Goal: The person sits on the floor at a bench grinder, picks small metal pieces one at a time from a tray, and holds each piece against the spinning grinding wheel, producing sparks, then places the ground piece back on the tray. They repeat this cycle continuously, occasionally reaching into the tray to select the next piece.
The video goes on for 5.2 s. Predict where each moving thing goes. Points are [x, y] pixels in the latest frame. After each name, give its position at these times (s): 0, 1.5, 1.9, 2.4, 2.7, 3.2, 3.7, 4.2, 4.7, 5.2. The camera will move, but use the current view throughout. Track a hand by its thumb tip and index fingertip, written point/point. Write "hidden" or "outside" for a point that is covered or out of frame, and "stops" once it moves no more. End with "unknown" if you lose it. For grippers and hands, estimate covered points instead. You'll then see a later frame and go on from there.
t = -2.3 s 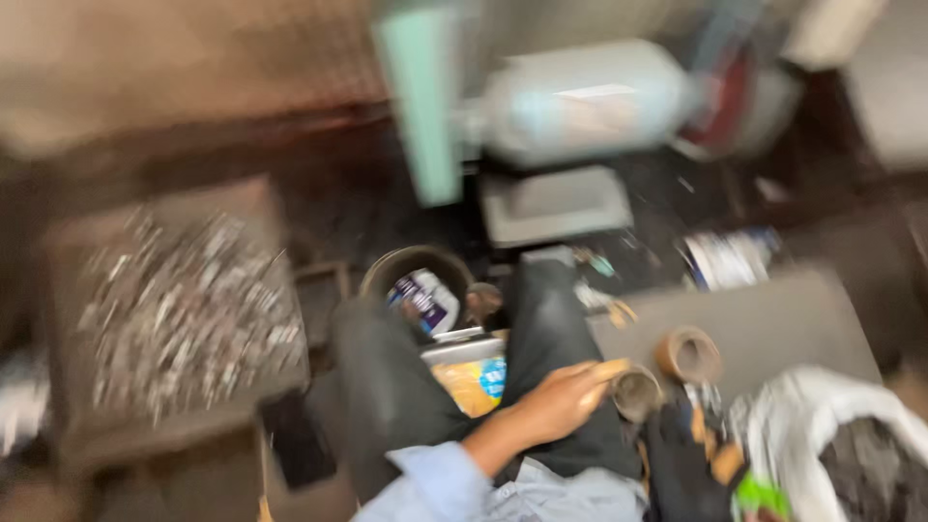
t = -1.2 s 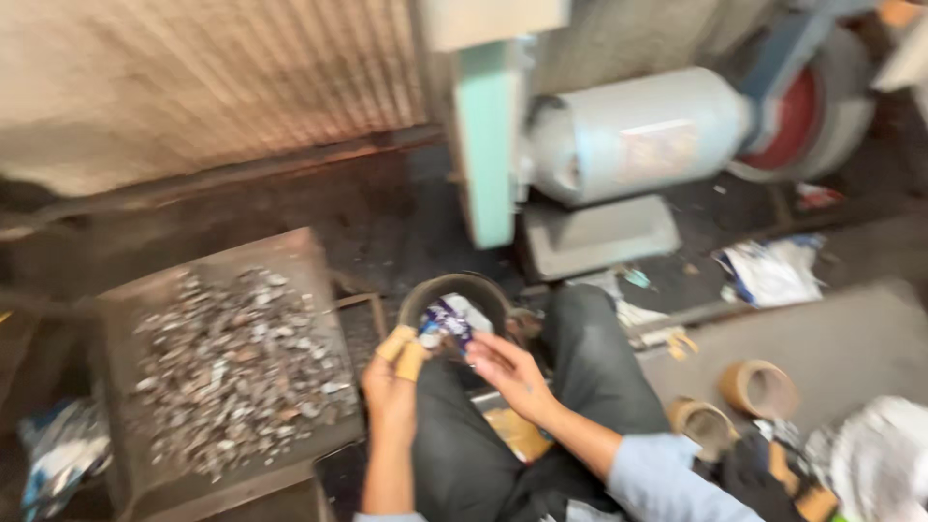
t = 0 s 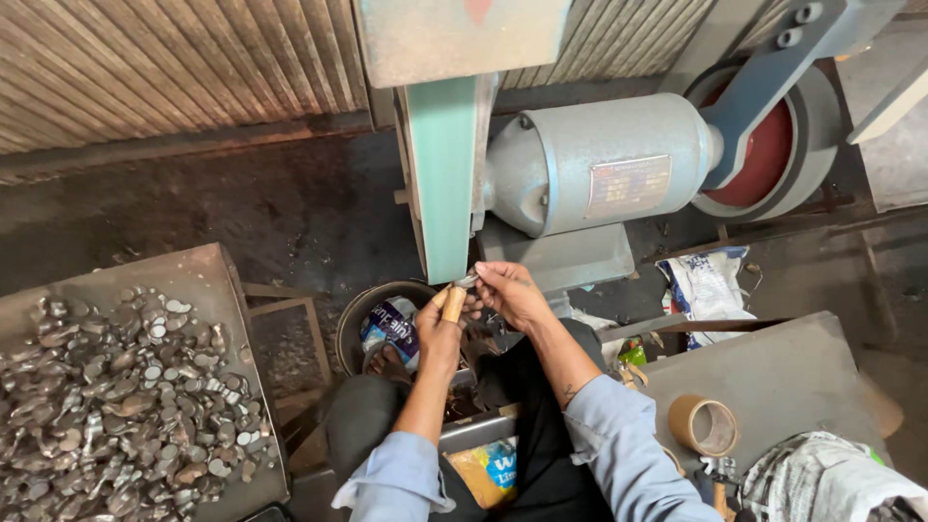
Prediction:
left hand: [457, 291]/[464, 280] [455, 292]/[457, 281] [452, 306]/[442, 288] [224, 328]/[209, 309] [240, 308]/[218, 283] [309, 345]/[285, 325] [479, 393]/[447, 351] stops
right hand: [475, 260]/[469, 270] [475, 279]/[467, 272] [483, 292]/[485, 271] [438, 424]/[425, 390] [450, 442]/[439, 410] [429, 413]/[419, 391] [465, 372]/[461, 354] [461, 380]/[458, 372] stops

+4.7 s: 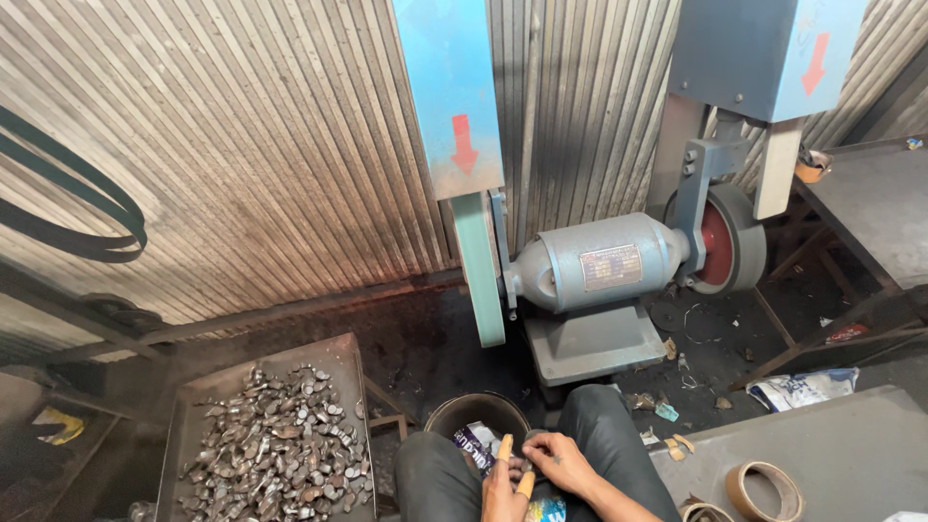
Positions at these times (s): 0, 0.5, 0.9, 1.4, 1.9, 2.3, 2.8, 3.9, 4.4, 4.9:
small metal piece: [519, 460] [520, 458] [522, 461] [521, 462] [524, 451] [531, 448] [523, 382] [528, 401] [521, 385] [519, 369]
left hand: [538, 461]/[513, 421] [539, 463]/[510, 418] [541, 466]/[512, 421] [538, 468]/[512, 426] [524, 452]/[507, 427] [524, 459]/[524, 442] [515, 397]/[522, 389] [528, 411]/[517, 388] [515, 392]/[516, 380] [516, 374]/[523, 369]
right hand: [519, 446]/[519, 446] [519, 442]/[520, 447] [521, 444]/[523, 452] [519, 445]/[518, 450] [523, 431]/[515, 431] [542, 432]/[535, 427] [536, 371]/[529, 368] [540, 387]/[535, 386] [531, 384]/[525, 382] [527, 365]/[523, 366]

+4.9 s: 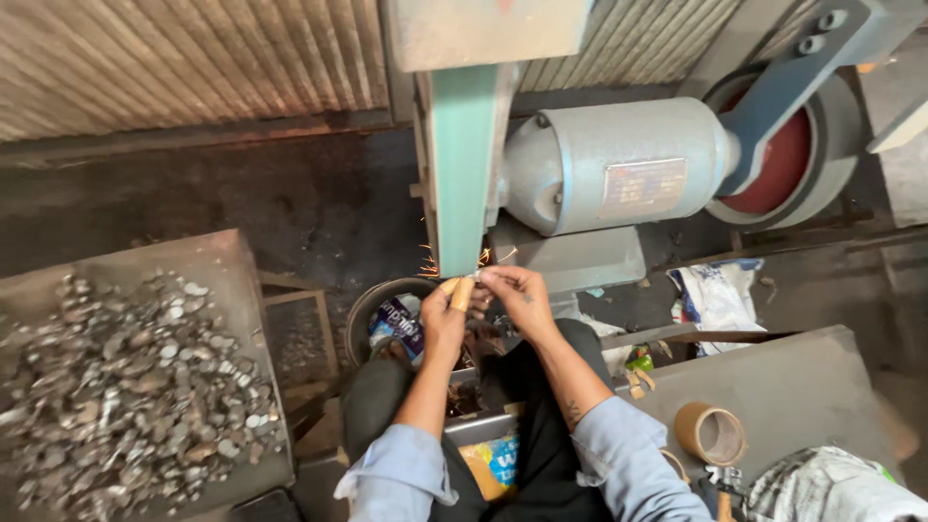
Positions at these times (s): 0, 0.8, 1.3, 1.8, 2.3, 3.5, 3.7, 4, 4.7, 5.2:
small metal piece: hidden hidden [474, 349] [477, 275] [488, 288] [476, 273] [477, 275] [486, 327] [498, 346] hidden
left hand: [469, 282]/[479, 276] [275, 341]/[268, 323] [459, 357]/[467, 338] [468, 282]/[479, 274] [480, 302]/[487, 286] [466, 279]/[477, 275] [468, 282]/[479, 276] [482, 343]/[472, 315] [492, 363]/[479, 331] [238, 333]/[227, 319]
right hand: [486, 275]/[479, 272] [436, 417]/[425, 381] [494, 341]/[478, 339] [488, 256]/[478, 265] [504, 276]/[492, 280] [486, 253]/[476, 259] [492, 259]/[482, 267] [503, 317]/[494, 319] [511, 352]/[503, 328] [461, 403]/[453, 365]

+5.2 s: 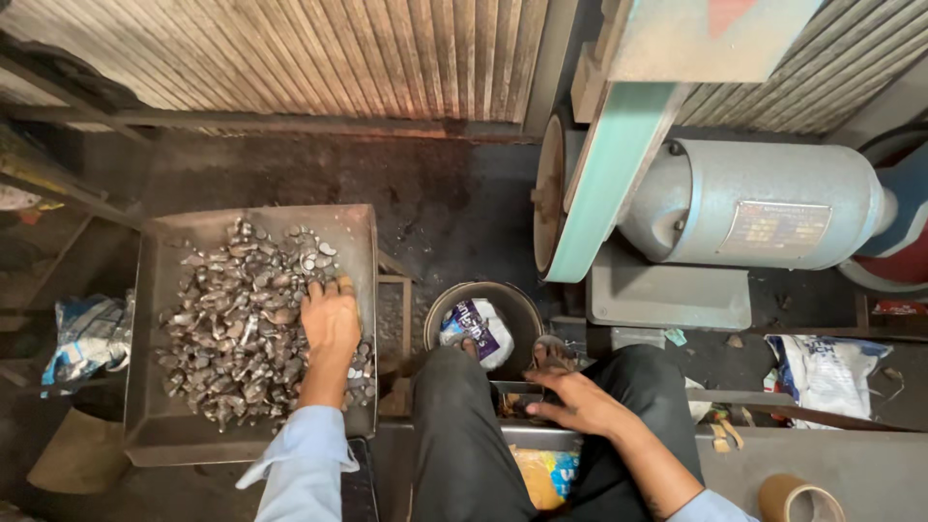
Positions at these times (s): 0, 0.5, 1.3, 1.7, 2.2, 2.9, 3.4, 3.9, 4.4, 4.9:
small metal piece: hidden [510, 347] [567, 292] [576, 316] [569, 315] [568, 312] hidden hidden hidden hidden
small metal piece: hidden hidden hidden hidden hidden hidden [421, 292] [564, 341] [566, 291] [568, 326]
left hand: [347, 297]/[341, 283] [490, 360]/[493, 340] [555, 298]/[566, 298] [568, 331]/[565, 307] [557, 326]/[560, 309] [540, 319]/[531, 299] [418, 304]/[417, 285] [550, 346]/[558, 338] [554, 296]/[562, 294] [558, 346]/[555, 316]
right hand: [531, 410]/[528, 373] [533, 374]/[525, 345] [584, 280]/[576, 284] [599, 309]/[589, 299] [586, 323]/[577, 313] [580, 325]/[600, 293] [521, 395]/[514, 367] [586, 333]/[574, 336] [582, 279]/[576, 281] [591, 321]/[581, 314]

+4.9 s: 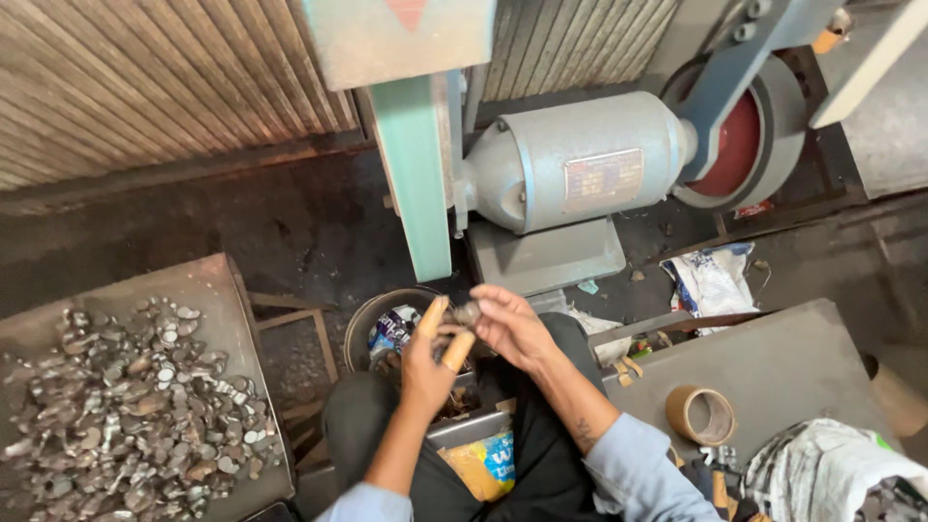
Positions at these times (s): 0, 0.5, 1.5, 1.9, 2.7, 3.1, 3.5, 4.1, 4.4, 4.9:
small metal piece: hidden hidden hidden [321, 313] [454, 282] [458, 278] hidden hidden hidden hidden
small metal piece: hidden hidden hidden hidden hidden hidden hidden [448, 366] [469, 352] [459, 278]
left hand: [460, 336]/[449, 307] [462, 335]/[463, 316] [236, 306]/[222, 298] [312, 316]/[308, 301] [446, 293]/[454, 285] [453, 284]/[461, 276] [199, 318]/[183, 286] [429, 374]/[422, 349] [456, 365]/[454, 342] [450, 286]/[459, 280]
right hand: [483, 302]/[474, 298] [480, 321]/[470, 315] [470, 380]/[468, 354] [433, 387]/[422, 366] [468, 269]/[463, 278] [473, 266]/[468, 275] [461, 377]/[456, 349] [472, 359]/[455, 355] [488, 338]/[472, 346] [468, 259]/[464, 273]

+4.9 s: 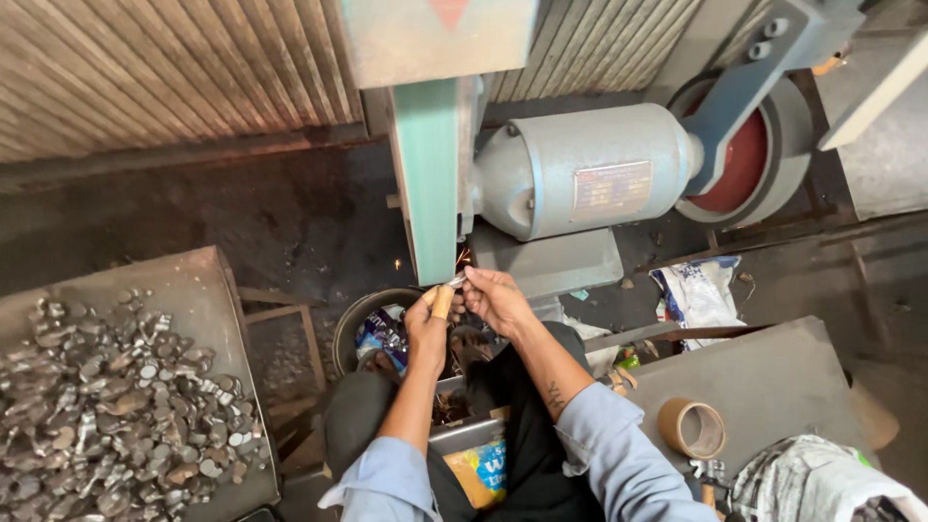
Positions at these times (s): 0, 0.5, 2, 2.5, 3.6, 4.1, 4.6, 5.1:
small metal piece: [457, 281] [480, 326] [470, 363] [458, 325] [460, 283] [457, 284] hidden hidden
left hand: [447, 289]/[456, 283] [464, 343]/[460, 321] [462, 384]/[452, 357] [453, 341]/[447, 315] [449, 295]/[459, 285] [452, 292]/[459, 283] [187, 326]/[182, 314] [431, 370]/[417, 342]
right hand: [467, 262]/[463, 277] [494, 309]/[476, 316] [486, 362]/[480, 351] [478, 331]/[470, 325] [471, 271]/[461, 275] [467, 267]/[458, 272] [466, 391]/[460, 360] [460, 355]/[441, 352]

